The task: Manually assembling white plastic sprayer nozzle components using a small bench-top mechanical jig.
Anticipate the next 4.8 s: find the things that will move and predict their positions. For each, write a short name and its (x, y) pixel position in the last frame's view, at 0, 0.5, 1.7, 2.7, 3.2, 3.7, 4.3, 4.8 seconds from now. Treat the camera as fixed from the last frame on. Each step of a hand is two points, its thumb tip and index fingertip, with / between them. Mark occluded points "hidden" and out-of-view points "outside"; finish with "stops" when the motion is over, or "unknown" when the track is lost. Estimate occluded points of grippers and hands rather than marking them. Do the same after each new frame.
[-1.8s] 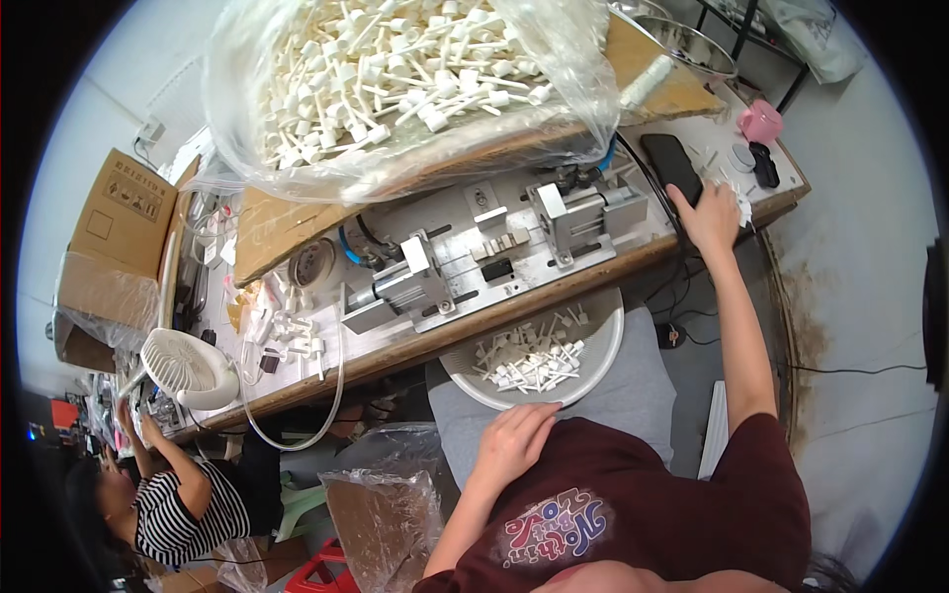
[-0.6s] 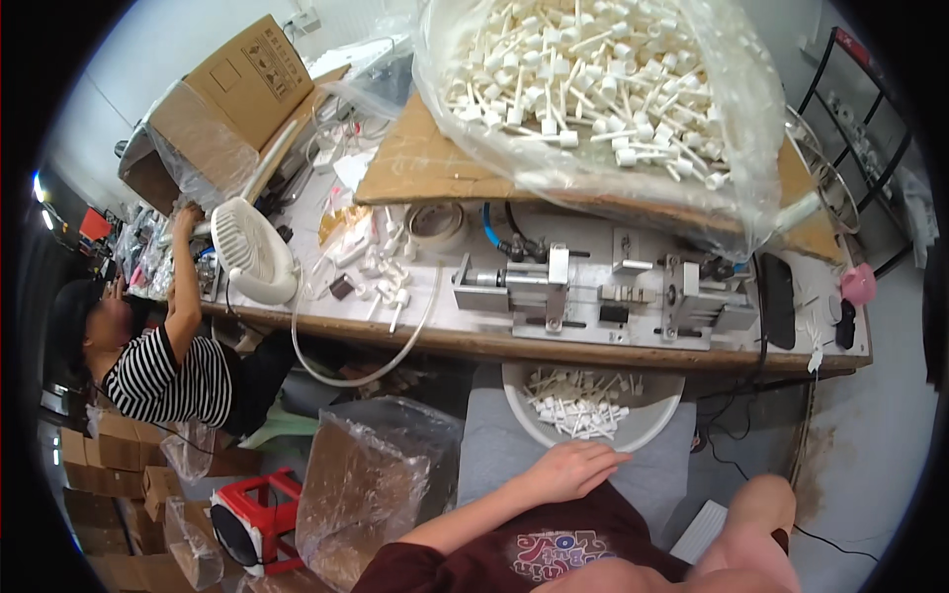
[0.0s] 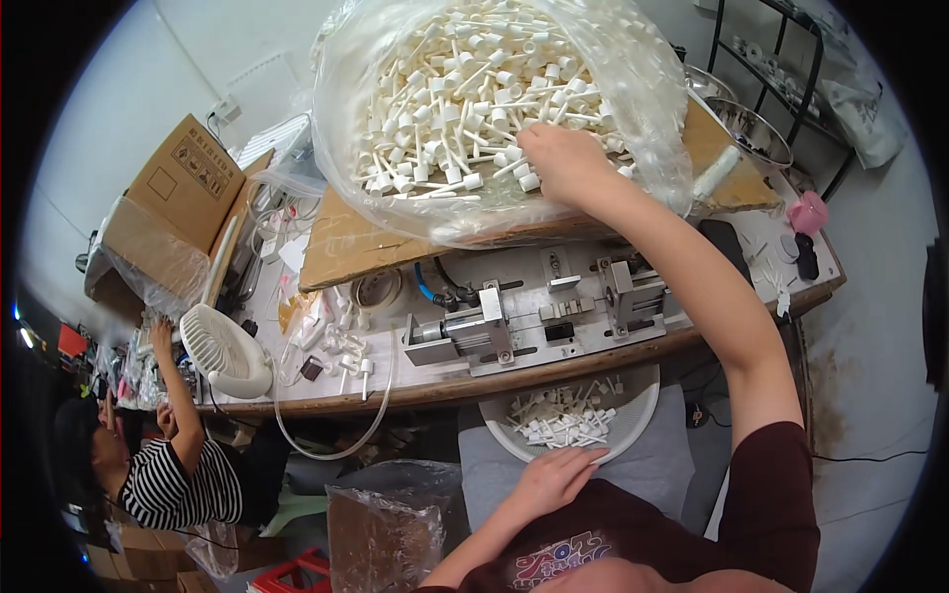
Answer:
white plastic nozzle: hidden hidden (600, 275) (562, 341) (555, 315) (562, 332) hidden hidden
white plastic nozzle: hidden hidden hidden (634, 323) (624, 356) (592, 362) (555, 316) (556, 337)
white plastic nozzle: hidden hidden hidden hidden hidden hidden (628, 341) (592, 368)
white plastic nozzle: (529, 178) (557, 148) (639, 309) (646, 330) (635, 354) (606, 380) (636, 342) (610, 352)
left hand: (592, 467)/(603, 450) (560, 439)/(571, 420) (568, 367)/(562, 347) (565, 378)/(567, 352) (560, 358)/(561, 340) (590, 395)/(586, 362) (563, 360)/(562, 338) (590, 404)/(594, 373)
right hand: (544, 166)/(528, 154) (550, 160)/(545, 144) (611, 305)/(614, 282) (609, 329)/(600, 322) (617, 359)/(604, 336) (588, 372)/(587, 336) (620, 337)/(614, 344) (588, 351)/(583, 375)

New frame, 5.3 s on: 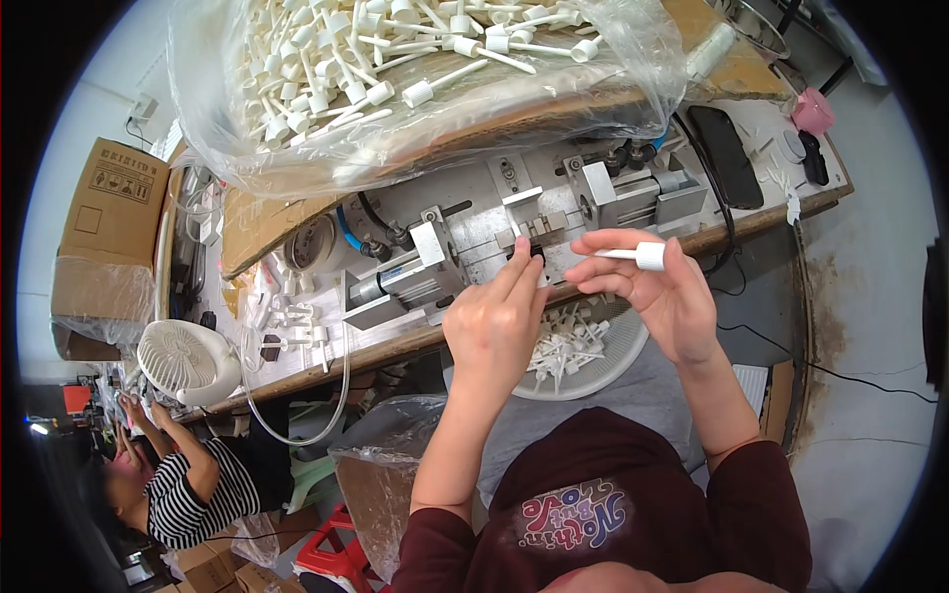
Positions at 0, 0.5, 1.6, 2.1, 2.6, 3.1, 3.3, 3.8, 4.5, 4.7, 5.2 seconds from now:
white plastic nozzle: (520, 240) (530, 263) hidden hidden hidden hidden hidden hidden hidden hidden hidden
white plastic nozzle: (638, 256) (578, 271) (507, 295) hidden hidden hidden hidden hidden hidden hidden hidden
white plastic nozzle: hidden hidden (461, 228) (524, 236) (521, 223) hidden hidden hidden hidden hidden hidden
white plastic nozzle: hidden hidden hidden hidden (595, 130) (534, 278) (533, 274) (518, 231) (514, 250) (514, 250) hidden
white plastic nozzle: hidden hidden hidden (498, 37) (625, 166) (609, 309) (627, 295) (633, 289) (582, 274) (573, 273) (549, 288)
left hand: (540, 290)/(534, 265) (508, 236)/(487, 203) (475, 270)/(464, 226) (543, 300)/(538, 275) (544, 290)/(537, 267) (556, 308)/(533, 291) (542, 306)/(530, 285) (536, 299)/(535, 268) (549, 317)/(554, 284) (583, 467)/(617, 443) (589, 502)/(604, 463)
right hand: (639, 254)/(600, 235) (578, 306)/(583, 274) (518, 63)/(524, 30) (501, 54)/(489, 38) (569, 147)/(544, 98) (578, 290)/(556, 267) (578, 296)/(575, 261) (651, 337)/(608, 232) (588, 309)/(589, 278) (581, 306)/(577, 277) (565, 322)/(555, 295)

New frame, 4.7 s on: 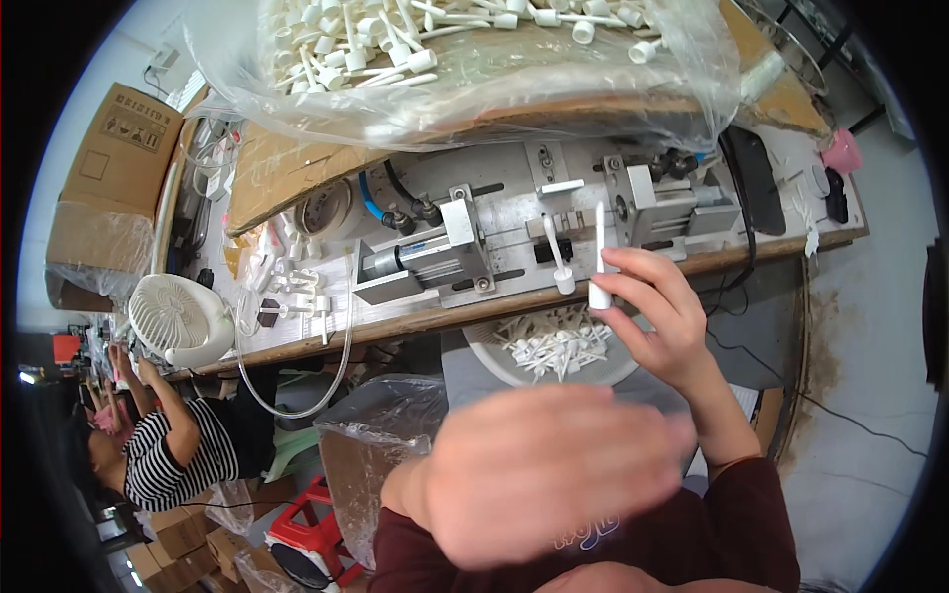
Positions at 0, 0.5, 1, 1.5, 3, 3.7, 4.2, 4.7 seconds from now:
white plastic nozzle: (599, 274) (573, 287) (549, 242) (545, 229) hidden hidden hidden hidden
white plastic nozzle: hidden hidden hidden hidden hidden (555, 318) (448, 396) (426, 447)
white plastic nozzle: hidden hidden hidden hidden (510, 21) (657, 144) (520, 254) (479, 306)
left hand: (605, 479)/(640, 457) (613, 517)/(633, 478) (505, 539)/(497, 540) outside/(530, 587) (538, 426)/(540, 388) (561, 351)/(550, 325) (494, 420)/(455, 401) (472, 464)/(436, 449)
right hand: (602, 308)/(605, 279) (584, 323)/(579, 294) (570, 297)/(563, 277) (570, 284)/(557, 266) (538, 46)/(522, 25) (659, 144)/(645, 123) (508, 246)/(495, 245) (467, 309)/(457, 303)

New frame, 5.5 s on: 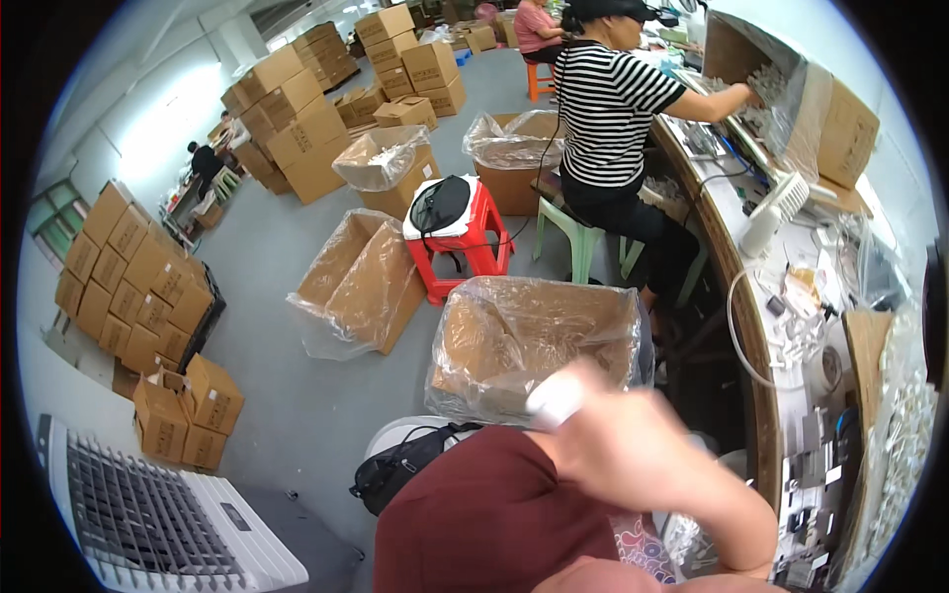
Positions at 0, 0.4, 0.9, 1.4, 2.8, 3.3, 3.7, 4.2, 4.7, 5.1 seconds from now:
white plastic nozzle: (749, 499) (739, 510) hidden hidden (733, 499) (745, 508) (745, 515) (727, 523) (731, 537) (727, 544)
white plastic nozzle: (553, 400) (850, 250) (590, 376) (614, 395) (744, 546) hidden hidden hidden (858, 328) (622, 447)
left hand: (717, 521)/(730, 502) (717, 533)/(730, 515) (721, 534)/(734, 518) (713, 545)/(725, 527) (712, 521)/(727, 506) (723, 526)/(737, 515) (721, 536)/(735, 525) (699, 542)/(713, 532) (705, 559)/(719, 547) (697, 560)/(708, 556)
right hand: (868, 269)/(848, 275) (860, 239)/(849, 263) (814, 278)/(808, 294) (643, 391)/(654, 376) (733, 537)/(736, 535) (659, 546)/(678, 544) (653, 553)/(665, 552) (789, 364)/(779, 360) (750, 376)/(746, 370) (669, 438)/(673, 423)

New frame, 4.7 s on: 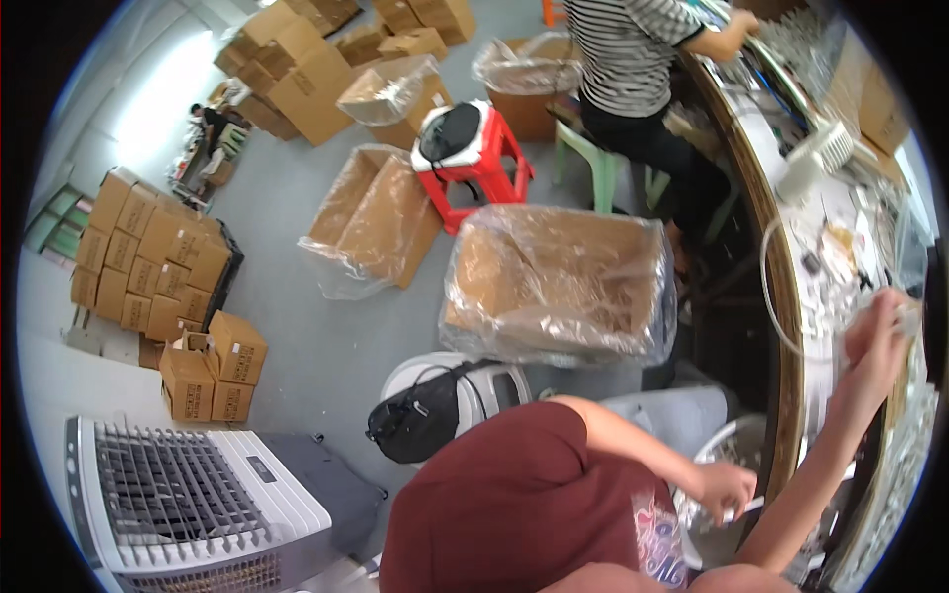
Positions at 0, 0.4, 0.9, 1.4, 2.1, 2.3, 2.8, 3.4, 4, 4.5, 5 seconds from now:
white plastic nozzle: (741, 508) (737, 515) (761, 491) (806, 514) (814, 507) (813, 505) (796, 511) hidden hidden hidden hidden
white plastic nozzle: (904, 319) (625, 418) (791, 497) outside outside (771, 575) (773, 539) (813, 508) (815, 520) hidden hidden
white plastic nozzle: hidden hidden hidden hidden hidden hidden hidden (757, 583) (786, 554) (811, 506) (813, 505)
left hand: (713, 528)/(729, 517) (705, 527)/(717, 524) (721, 502)/(740, 494) (781, 519)/(798, 519) (785, 512)/(798, 515) (785, 511)/(800, 513) (755, 536)/(773, 536) (784, 511)/(798, 513) (771, 544)/(796, 550) (783, 512)/(798, 514) (783, 511)/(797, 514)
right hand: (780, 348)/(776, 338) (681, 411)/(686, 392) (775, 475)/(767, 471) (755, 583)/(755, 579) (768, 579)/(769, 564) (766, 559)/(765, 554) (755, 539)/(786, 534) (763, 591)/(766, 565) (795, 560)/(799, 544) unknown

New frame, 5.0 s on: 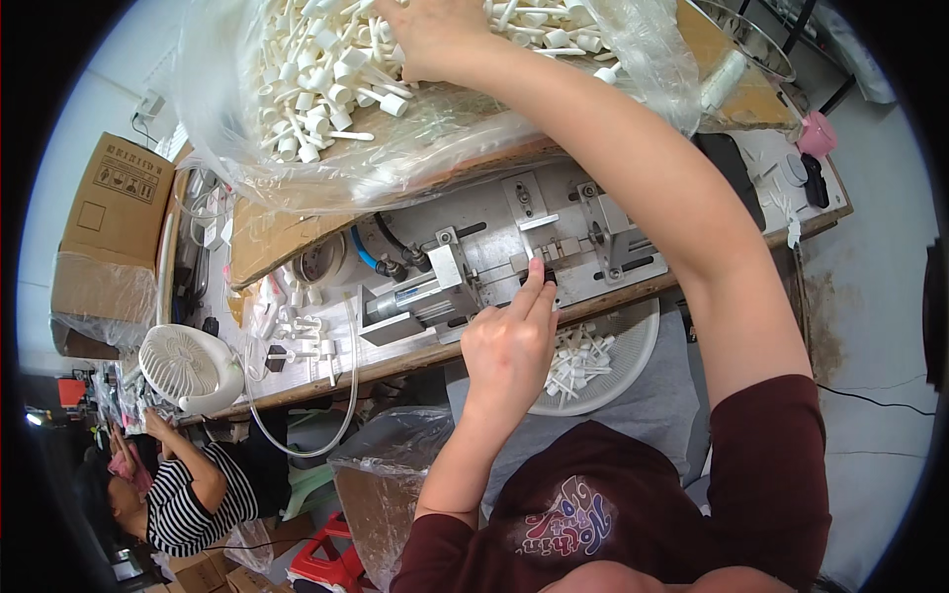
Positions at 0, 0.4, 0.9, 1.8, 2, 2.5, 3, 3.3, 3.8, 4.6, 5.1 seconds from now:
white plastic nozzle: (531, 255) (538, 275) hidden hidden hidden hidden hidden hidden hidden hidden hidden
white plastic nozzle: hidden hidden (506, 64) (595, 216) (572, 330) (536, 264) (533, 259) (543, 285) hidden hidden hidden
white plastic nozzle: hidden (437, 65) (514, 75) (594, 257) (604, 265) (625, 282) (602, 281) (580, 292) (533, 255) (535, 272) hidden
left hand: (550, 316)/(549, 289) (560, 332)/(554, 309) (554, 351)/(534, 300) (534, 312)/(483, 244) (575, 361)/(545, 300) (545, 317)/(545, 294) (546, 314)/(544, 294) (548, 336)/(540, 319) (494, 409)/(489, 395) outside (610, 577)/(635, 566)
right hand: (413, 44)/(395, 7) (450, 64)/(435, 44) (506, 95)/(519, 67) (571, 269)/(558, 258) (568, 323)/(555, 297) (605, 286)/(598, 248) (608, 308)/(609, 272) (595, 322)/(589, 293) (564, 313)/(556, 298) (554, 323)/(550, 308) (489, 152)/(494, 127)

